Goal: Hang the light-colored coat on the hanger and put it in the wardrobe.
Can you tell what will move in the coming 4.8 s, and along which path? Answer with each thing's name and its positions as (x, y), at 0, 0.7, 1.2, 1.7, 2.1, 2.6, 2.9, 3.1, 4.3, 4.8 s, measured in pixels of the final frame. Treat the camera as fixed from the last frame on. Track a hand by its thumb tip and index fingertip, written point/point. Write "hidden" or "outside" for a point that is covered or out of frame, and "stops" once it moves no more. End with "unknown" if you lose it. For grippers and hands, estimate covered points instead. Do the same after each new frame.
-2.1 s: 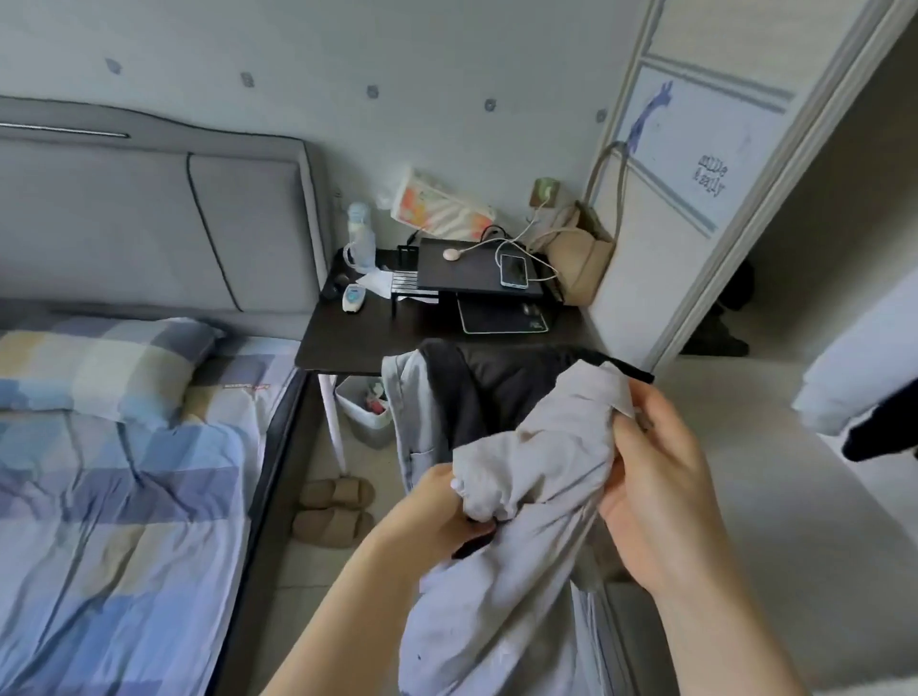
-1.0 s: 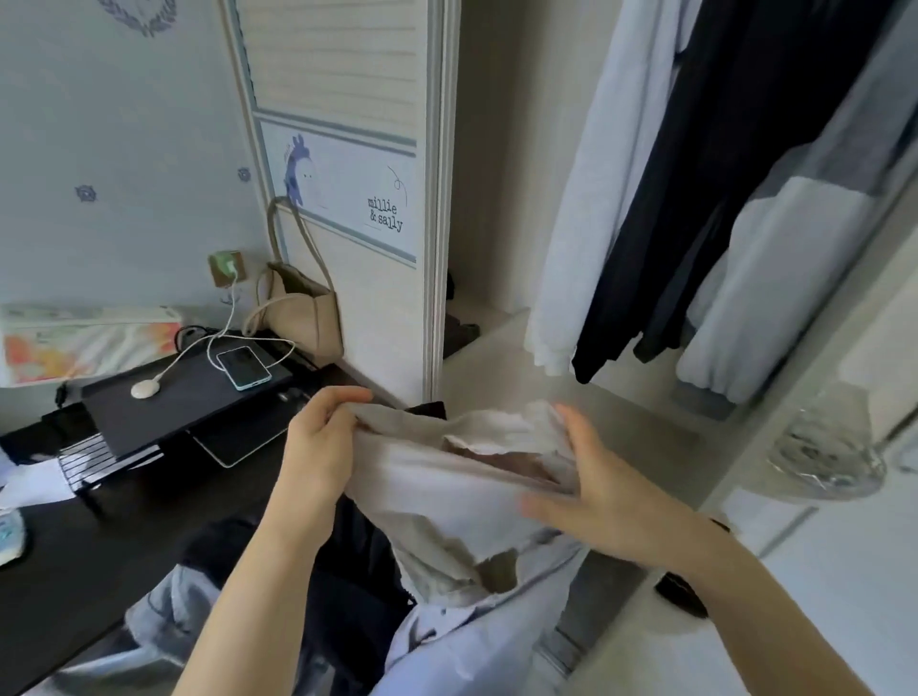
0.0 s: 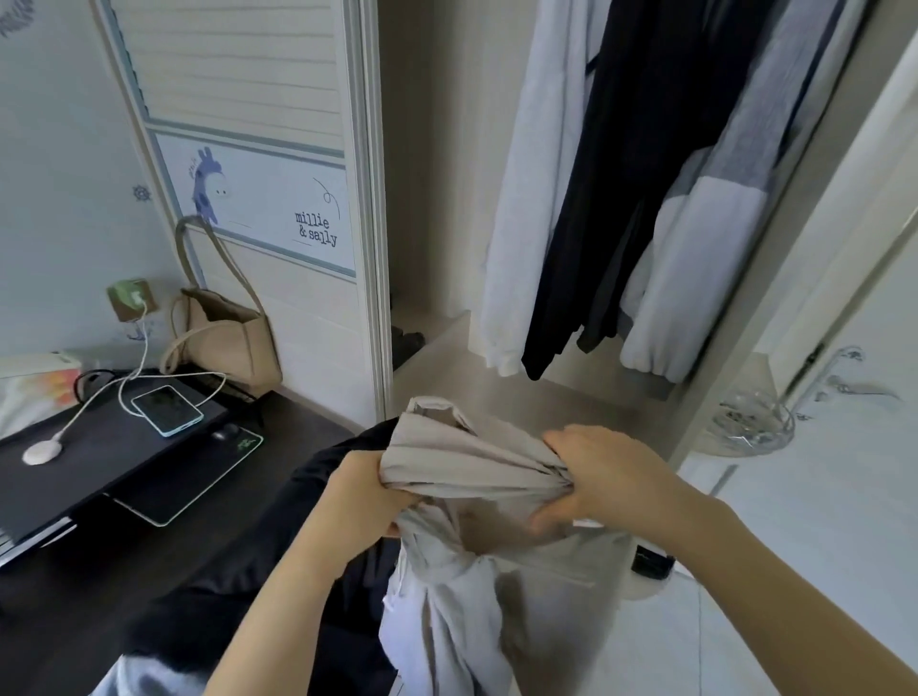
light beige hooded zip coat: (480, 552) (479, 482) (454, 279) (460, 162) (430, 143) (426, 131) (418, 126) (412, 128) (420, 273) (427, 274)
white wire hanger: hidden hidden outside outside outside outside outside outside (539, 151) (525, 217)
left hand: (414, 494)/(426, 497) (389, 381)/(404, 387) (383, 149)/(387, 141) (411, 48)/(417, 42) (398, 48)/(403, 45) (397, 63)/(405, 62) (404, 78)/(407, 85) (402, 64)/(405, 78) (417, 163)/(408, 179) (431, 158)/(436, 169)
right hand: (528, 517)/(563, 474) (544, 403)/(554, 366) (514, 255)/(530, 251) outside outside outside outside outside (579, 168)/(558, 196) (566, 223)/(561, 251)

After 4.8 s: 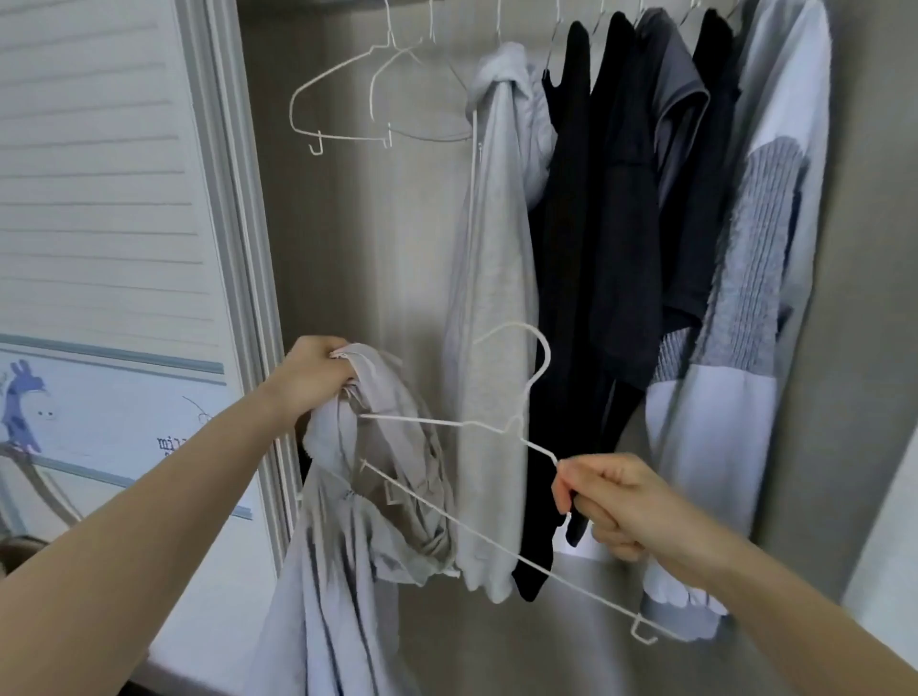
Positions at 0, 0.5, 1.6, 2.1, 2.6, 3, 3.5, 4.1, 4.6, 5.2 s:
light beige hooded zip coat: (359, 531) (419, 537) (415, 568) (425, 582) (423, 603) (414, 568) (461, 583) (472, 593) (495, 587) (489, 594)
white wire hanger: (502, 466) (501, 462) (522, 474) (520, 474) (516, 478) (490, 397) (421, 445) (417, 428) (428, 401) (479, 445)
left hand: (349, 366)/(356, 377) (405, 396)/(422, 404) (393, 422)/(394, 426) (449, 429)/(453, 453) (501, 441)/(497, 441) (458, 365)/(460, 381) (404, 437)/(378, 464) (397, 407)/(400, 416) (403, 371)/(406, 397) (454, 408)/(456, 419)
right hand: (560, 462)/(565, 511) (552, 433)/(582, 487) (566, 444)/(576, 498) (574, 451)/(604, 511) (554, 458)/(560, 496) (451, 639)/(467, 590) (657, 486)/(629, 470) (635, 467)/(594, 439) (624, 424)/(664, 472) (713, 334)/(699, 372)

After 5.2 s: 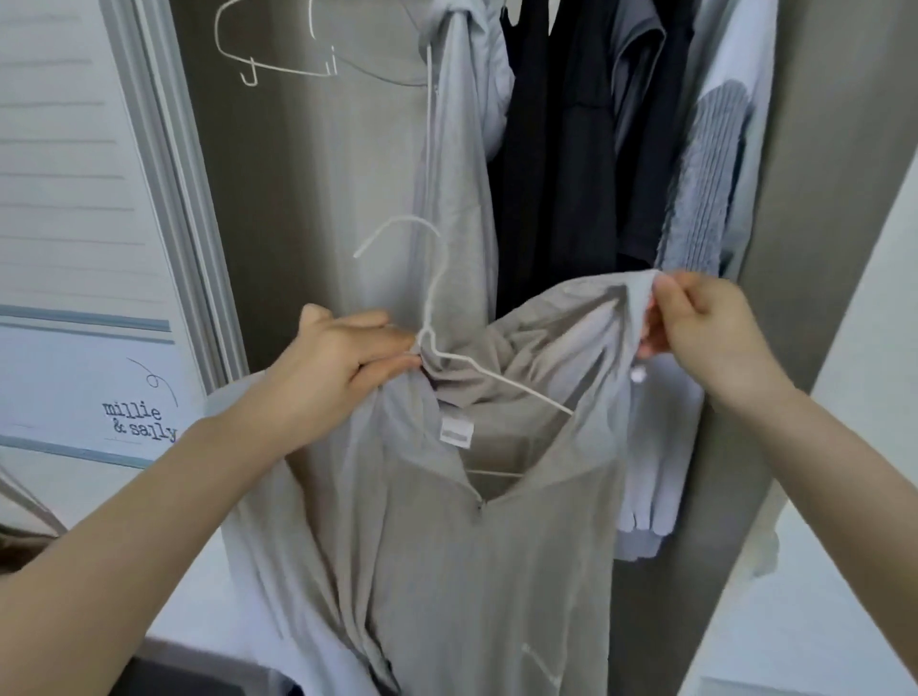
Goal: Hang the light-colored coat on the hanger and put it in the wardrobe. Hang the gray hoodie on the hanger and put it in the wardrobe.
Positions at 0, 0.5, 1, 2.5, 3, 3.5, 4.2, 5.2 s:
light beige hooded zip coat: (452, 524) (458, 536) (507, 443) (370, 268) (393, 164) (397, 170) (365, 278) hidden
white wire hanger: (438, 380) (441, 357) (554, 245) hidden outside outside outside hidden
left hand: (413, 352)/(417, 363) (429, 334)/(410, 363) (340, 313)/(350, 324) (343, 268)/(346, 262) (366, 183)/(366, 190) (370, 213)/(368, 185) (335, 328)/(344, 301) unknown
right hand: (660, 275)/(647, 312) (531, 376)/(578, 400) (619, 259)/(657, 306) unknown

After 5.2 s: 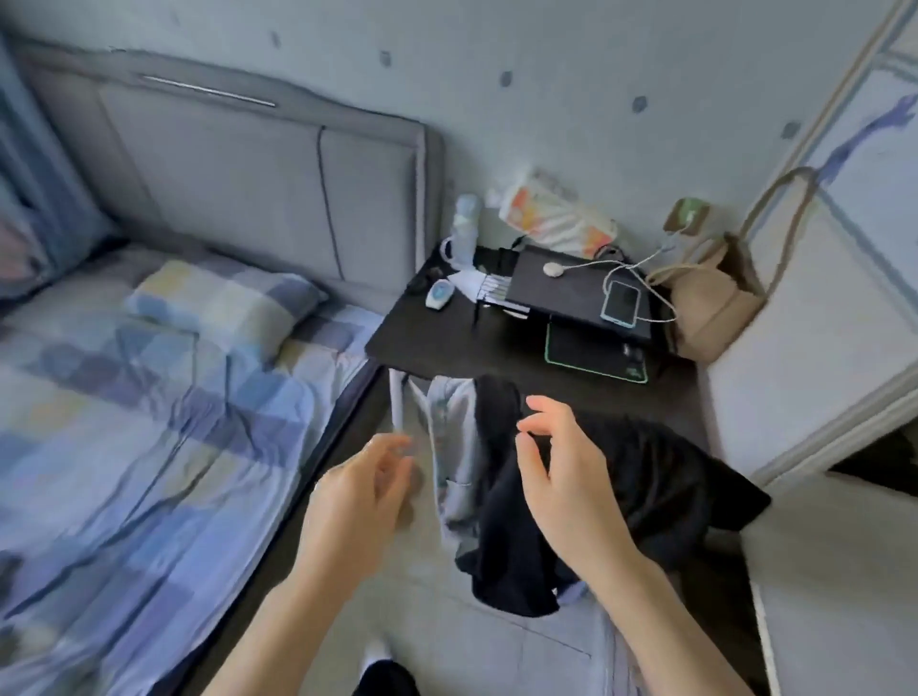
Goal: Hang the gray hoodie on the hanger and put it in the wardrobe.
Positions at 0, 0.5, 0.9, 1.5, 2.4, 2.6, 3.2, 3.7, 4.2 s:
left hand: (407, 464)/(420, 452) outside outside outside outside outside outside outside outside
right hand: (521, 439)/(522, 408) outside outside outside outside outside outside outside outside

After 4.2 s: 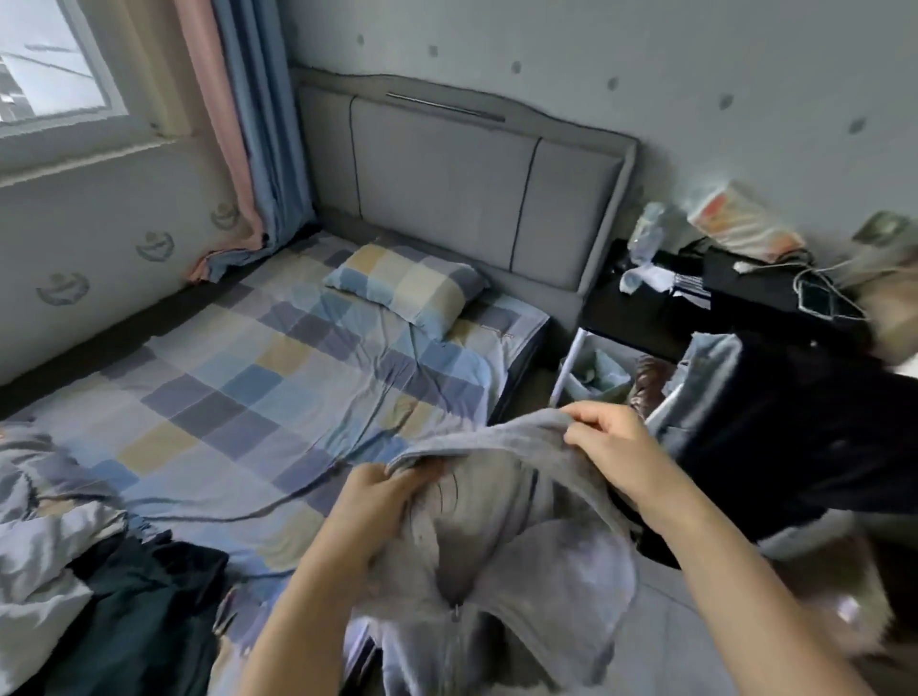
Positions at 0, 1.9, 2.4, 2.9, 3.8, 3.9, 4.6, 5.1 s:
gray zip hoodie with navy stripes: (495, 567) outside outside outside outside outside outside outside
left hand: (440, 463)/(425, 499) outside outside outside outside outside outside outside
right hand: (566, 437)/(538, 428) outside outside outside unknown

